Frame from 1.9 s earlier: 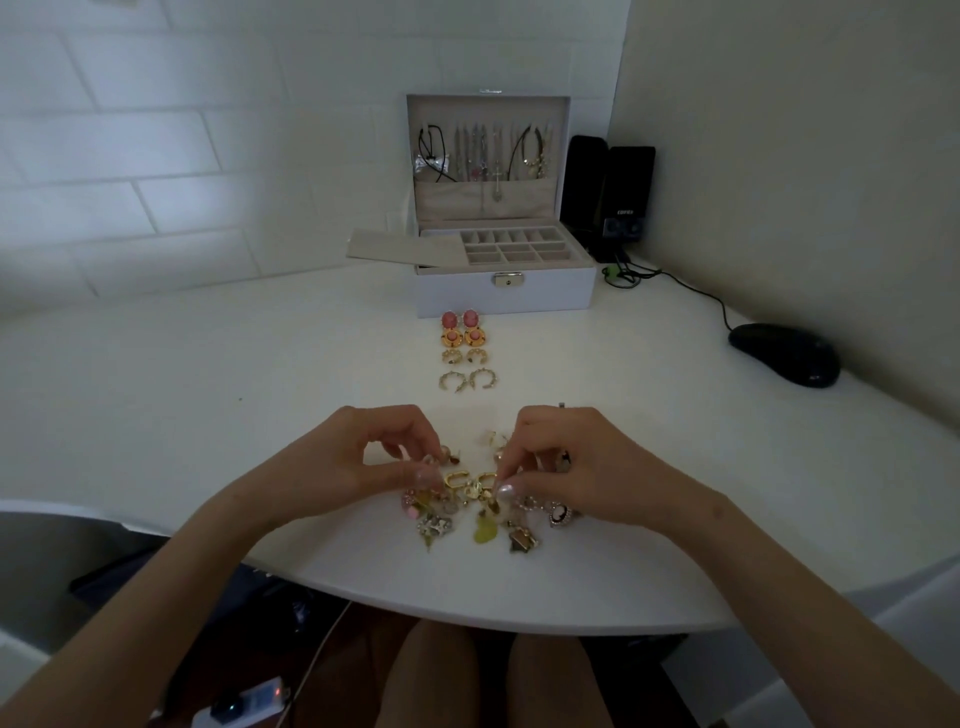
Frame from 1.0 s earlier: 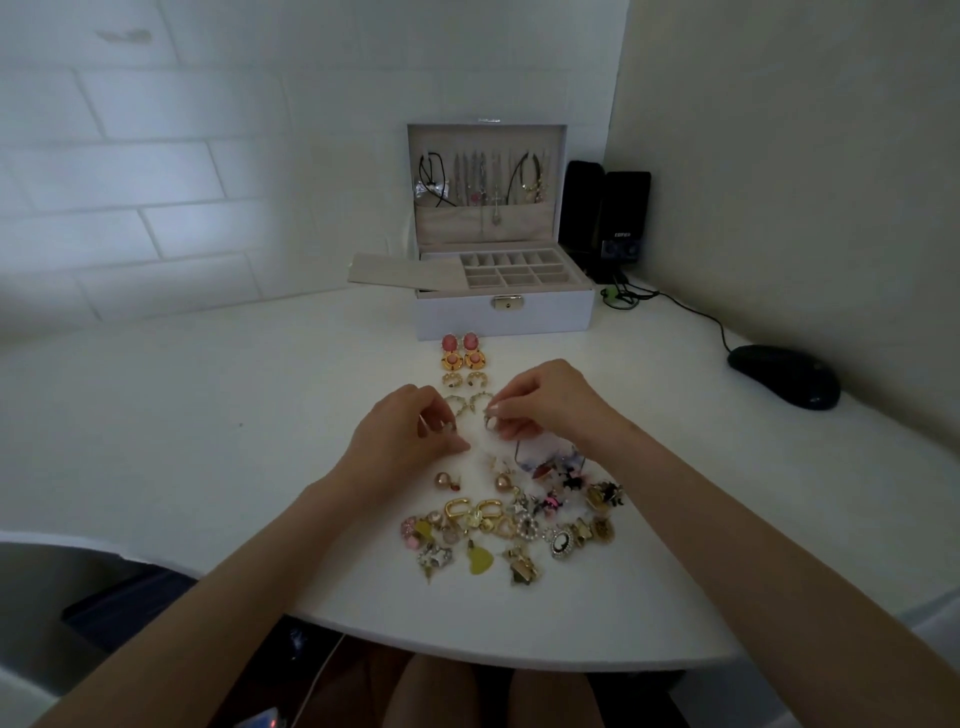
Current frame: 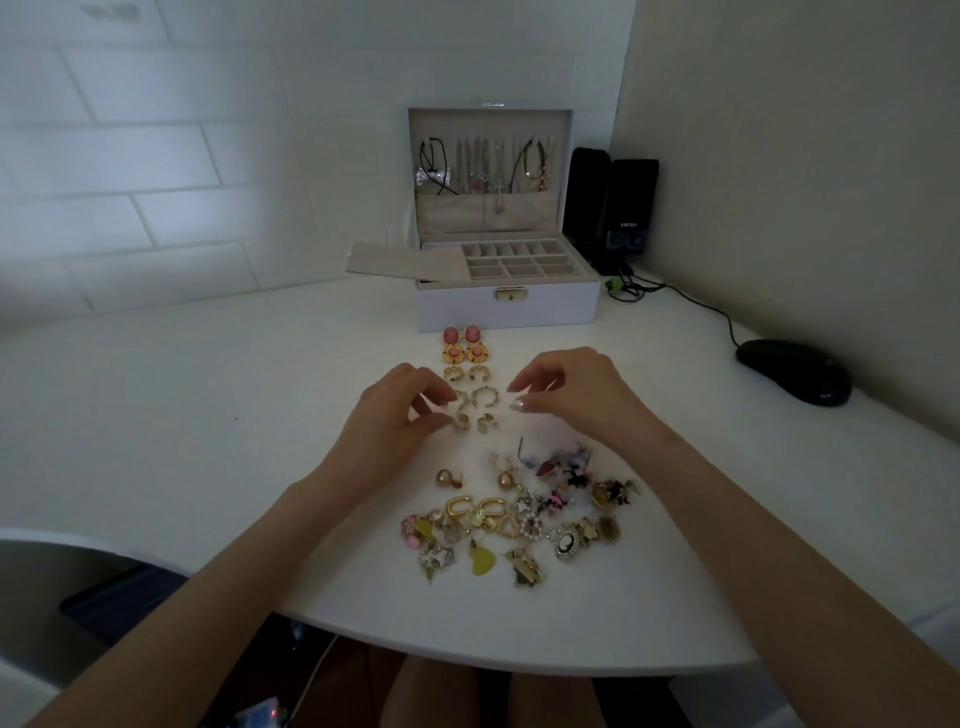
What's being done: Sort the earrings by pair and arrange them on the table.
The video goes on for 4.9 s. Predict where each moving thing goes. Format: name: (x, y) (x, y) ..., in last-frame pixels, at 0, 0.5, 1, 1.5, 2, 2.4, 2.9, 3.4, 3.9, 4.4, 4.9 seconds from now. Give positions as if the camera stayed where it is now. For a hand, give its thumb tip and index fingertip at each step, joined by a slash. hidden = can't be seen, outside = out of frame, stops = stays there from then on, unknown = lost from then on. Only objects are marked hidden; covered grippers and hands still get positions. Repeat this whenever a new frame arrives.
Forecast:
oval cameo earring: (566, 542) (566, 542) (568, 535) hidden hidden hidden (463, 435) (467, 451) stops
oval cameo earring: (607, 528) (607, 528) (607, 525) (624, 433) (532, 415) (537, 436) (525, 439) (510, 450) (501, 447) (497, 443) (492, 445)
left hand: (447, 415)/(452, 403) (464, 559)/(456, 496) (591, 542)/(578, 508) (521, 428)/(506, 433) (508, 470)/(492, 476) (478, 446)/(470, 451) (464, 428)/(456, 436) (475, 446)/(460, 442) (470, 442)/(458, 441) stops
right hand: (511, 404)/(510, 390) (581, 476)/(569, 450) (603, 536)/(592, 508) (628, 446)/(619, 427) (553, 418)/(536, 406) (545, 438)/(521, 430) (532, 434)/(493, 425) (509, 450)/(486, 423) (496, 460)/(491, 444) (493, 443)/(491, 430) (492, 443)/(483, 432)

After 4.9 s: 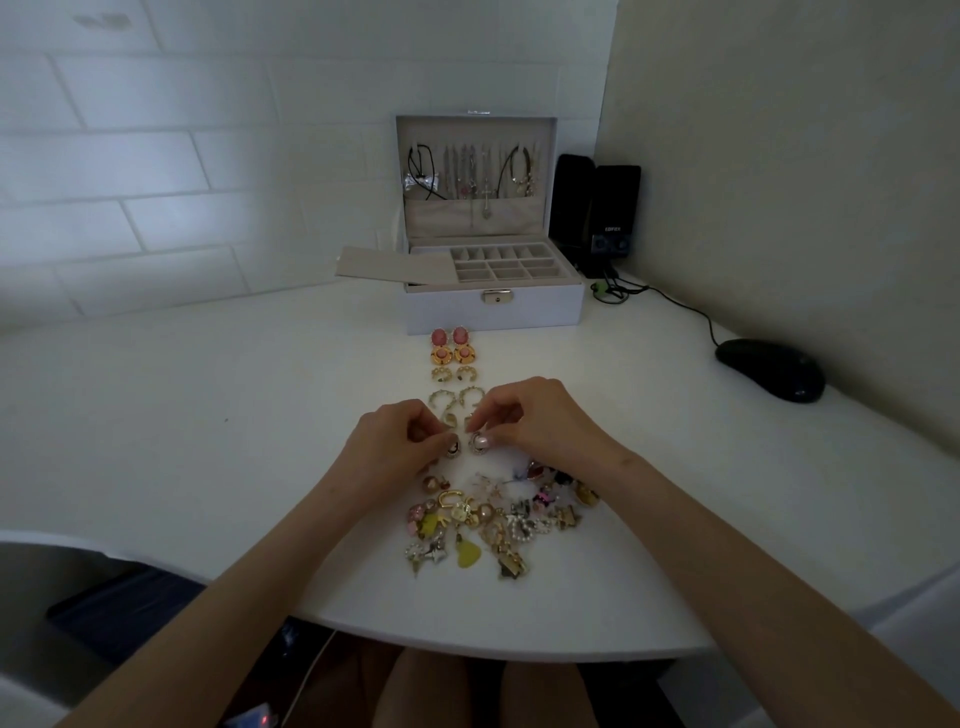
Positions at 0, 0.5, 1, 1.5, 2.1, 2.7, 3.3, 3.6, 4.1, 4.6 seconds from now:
dark red square stud earring: hidden hidden hidden hidden (531, 491) (526, 471) (489, 440) (417, 386) (387, 353) (385, 345)
dark red square stud earring: (584, 492) (584, 492) (588, 491) (589, 461) (599, 439) (596, 437) (553, 426) (474, 378) (411, 330) (398, 337)
left hand: (455, 434)/(444, 438) (457, 423)/(450, 422) (555, 507)/(557, 475) (534, 485)/(547, 468) (539, 497)/(546, 482) (532, 472)/(537, 444) (491, 427)/(500, 414) (419, 378)/(419, 376) (390, 354)/(389, 351) (370, 342)/(385, 336)
right hand: (479, 441)/(469, 430) (522, 418)/(519, 406) (584, 521)/(583, 487) (582, 457)/(577, 454) (592, 436)/(592, 440) (594, 434)/(583, 425) (547, 420)/(535, 416) (473, 380)/(464, 364) (418, 334)/(407, 328) (412, 328)/(401, 328)

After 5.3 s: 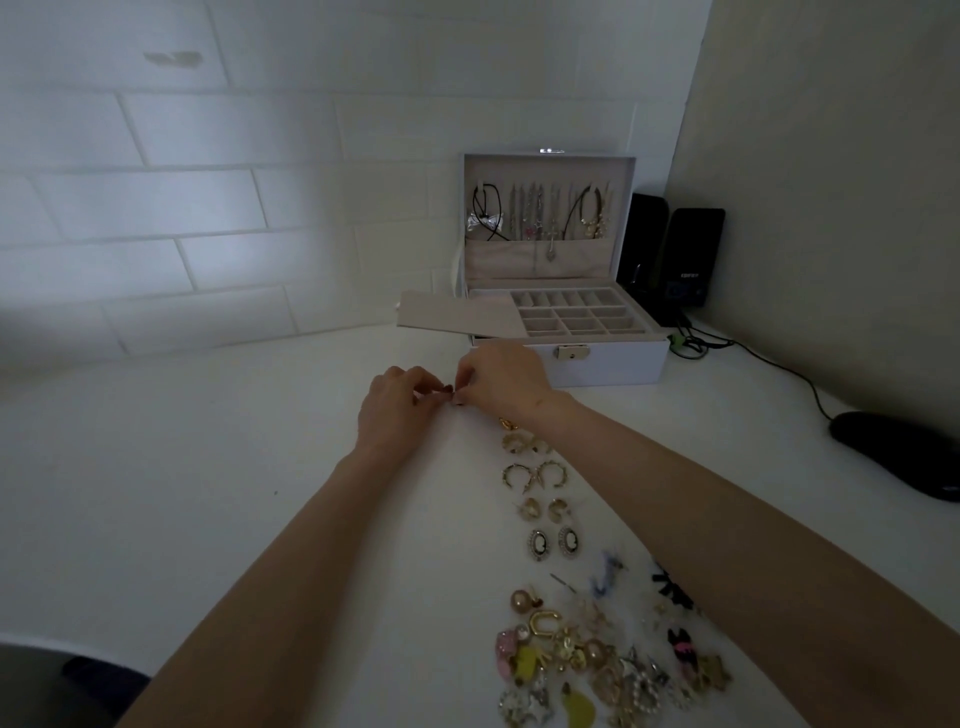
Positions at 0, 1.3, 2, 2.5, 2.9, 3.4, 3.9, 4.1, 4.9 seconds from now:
champagne pearl stud earring: (594, 651) (594, 651) (594, 651) (594, 651) (594, 651) (596, 638) (523, 515) (508, 511) (438, 422)
champagne pearl stud earring: (522, 600) (522, 600) (522, 600) (522, 600) (522, 600) (522, 600) (522, 600) (520, 599) (510, 428)
pale blue dangling earring: (607, 573) (607, 573) (607, 573) (621, 577) (635, 599) (621, 596) stops
left hand: (444, 391)/(442, 390) (531, 393)/(519, 391) (642, 541)/(633, 526) (644, 586)/(624, 567) (635, 602)/(632, 589) (608, 644)/(613, 629) (542, 545)/(517, 513) (531, 537)/(504, 506) (440, 418)/(434, 416)
right hand: (449, 388)/(455, 382) (603, 435)/(602, 437) (674, 561)/(657, 539) (666, 554)/(671, 547) (658, 556)/(658, 549) (650, 527)/(651, 523) (556, 586)/(539, 577) (520, 597)/(504, 580) (510, 445)/(515, 427)

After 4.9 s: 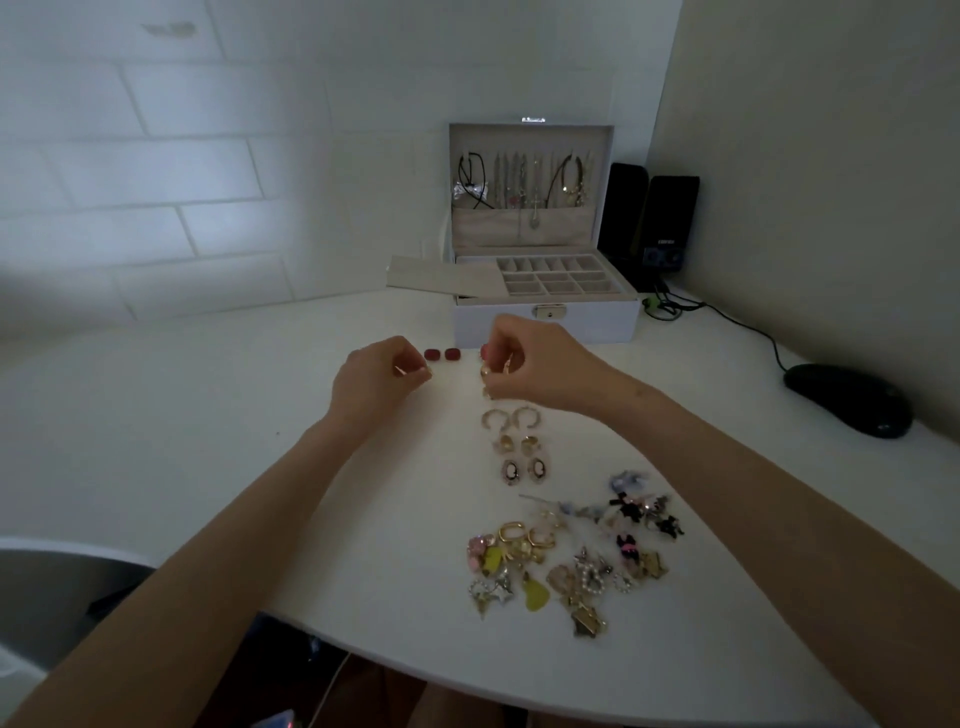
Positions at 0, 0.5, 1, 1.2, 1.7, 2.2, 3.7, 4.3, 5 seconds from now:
champagne pearl stud earring: (486, 374) (455, 371) (449, 370) (457, 375) stops
gold-backed crystal earring: (586, 620) (586, 620) (586, 620) (586, 620) (586, 620) (593, 626) (558, 484) (421, 384) (425, 383)
gold-backed crystal earring: (651, 564) (651, 564) (651, 564) (651, 564) (651, 564) hidden (636, 494) (474, 384) (458, 373)
left hand: (427, 371)/(421, 370) (437, 368)/(429, 363) (432, 367)/(429, 356) (431, 355)/(424, 344) (510, 493)/(497, 489) (556, 593)/(551, 573) (553, 490)/(567, 471) (424, 387)/(423, 381) (429, 385)/(425, 373)
right hand: (486, 388)/(490, 372) (457, 370)/(459, 362) (447, 366)/(451, 354) (456, 373)/(463, 357) (541, 494)/(534, 480) (589, 630)/(584, 612) (636, 492)/(620, 483) (476, 386)/(475, 378) (458, 367)/(444, 364)

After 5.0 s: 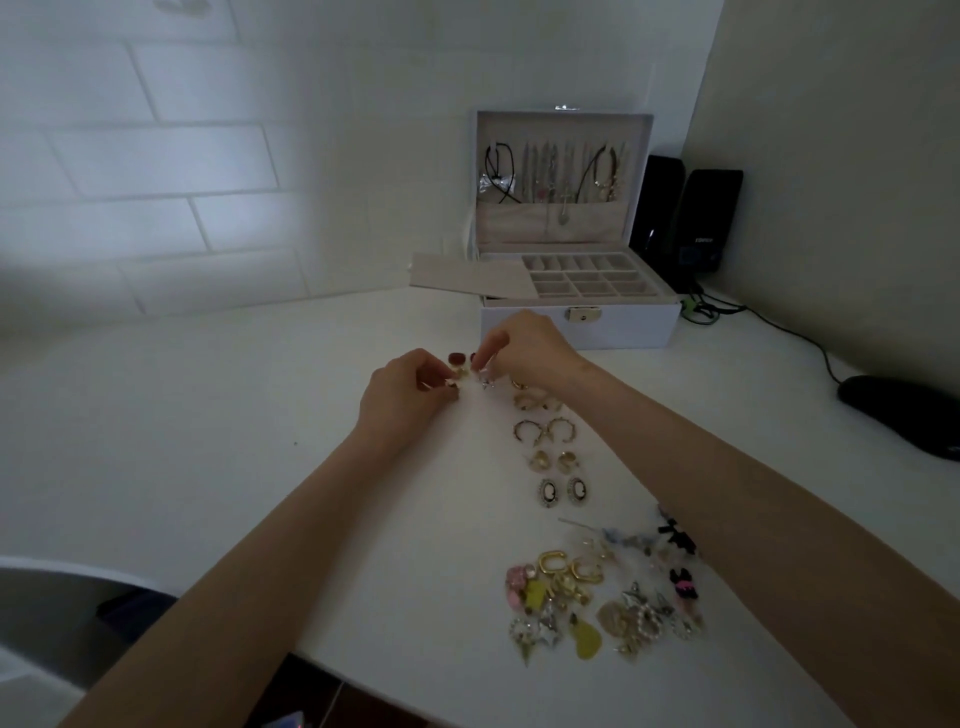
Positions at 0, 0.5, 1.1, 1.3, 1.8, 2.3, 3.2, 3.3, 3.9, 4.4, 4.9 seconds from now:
pink and black charm earring: (682, 584) (682, 584) (682, 584) (682, 584) (682, 584) (682, 584) (689, 582) (696, 565) (667, 490) (616, 467) (596, 460)
pink and black bow earring: (677, 536) (677, 536) (677, 536) (677, 536) (685, 540) (695, 529) (701, 529) (698, 530) (691, 483) (676, 455) (661, 459)
left hand: (454, 390)/(450, 376) (459, 384)/(451, 377) (468, 373)/(458, 367) (547, 414)/(538, 408) (697, 564)/(678, 533) (676, 555)/(677, 551) (718, 596)/(698, 562) (725, 588)/(704, 560) (661, 472)/(672, 487) (627, 461)/(645, 438) (602, 439)/(604, 431)
right hand: (485, 371)/(470, 367) (485, 371)/(479, 365) (528, 357)/(532, 358) (582, 397)/(585, 393) (698, 557)/(684, 532) (707, 525)/(714, 519) (717, 513)/(717, 510) (690, 519)/(694, 513) (692, 481)/(700, 487) (672, 455)/(660, 429) (648, 447)/(625, 429)

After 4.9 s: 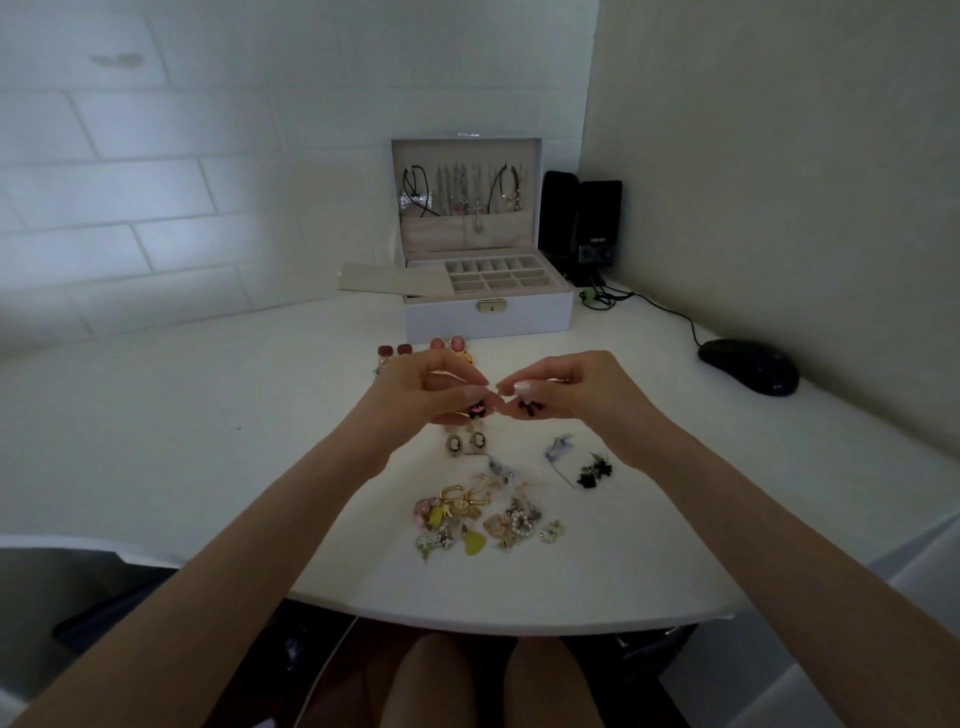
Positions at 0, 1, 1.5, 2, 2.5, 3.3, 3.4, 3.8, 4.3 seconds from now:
pink and black charm earring: (477, 407) (383, 422) (385, 400) stops
pink and black bow earring: (528, 402) (413, 414) (410, 396) stops
black flower earring: (602, 467) hidden hidden hidden hidden (598, 467) (596, 468) (597, 466) (613, 435)
left hand: (482, 391)/(485, 386) (391, 405)/(389, 402) (390, 387)/(384, 383) (389, 381)/(385, 376) (376, 371)/(372, 372) (550, 448)/(548, 441) (554, 452)/(554, 445) (578, 449)/(572, 445) (593, 452)/(581, 426)
right hand: (517, 394)/(501, 383) (412, 411)/(399, 386) (406, 391)/(397, 364) (408, 380)/(394, 361) (418, 359)/(410, 346) (593, 478)/(578, 463) (588, 487)/(582, 471) (598, 480)/(589, 464) (601, 427)/(605, 424)

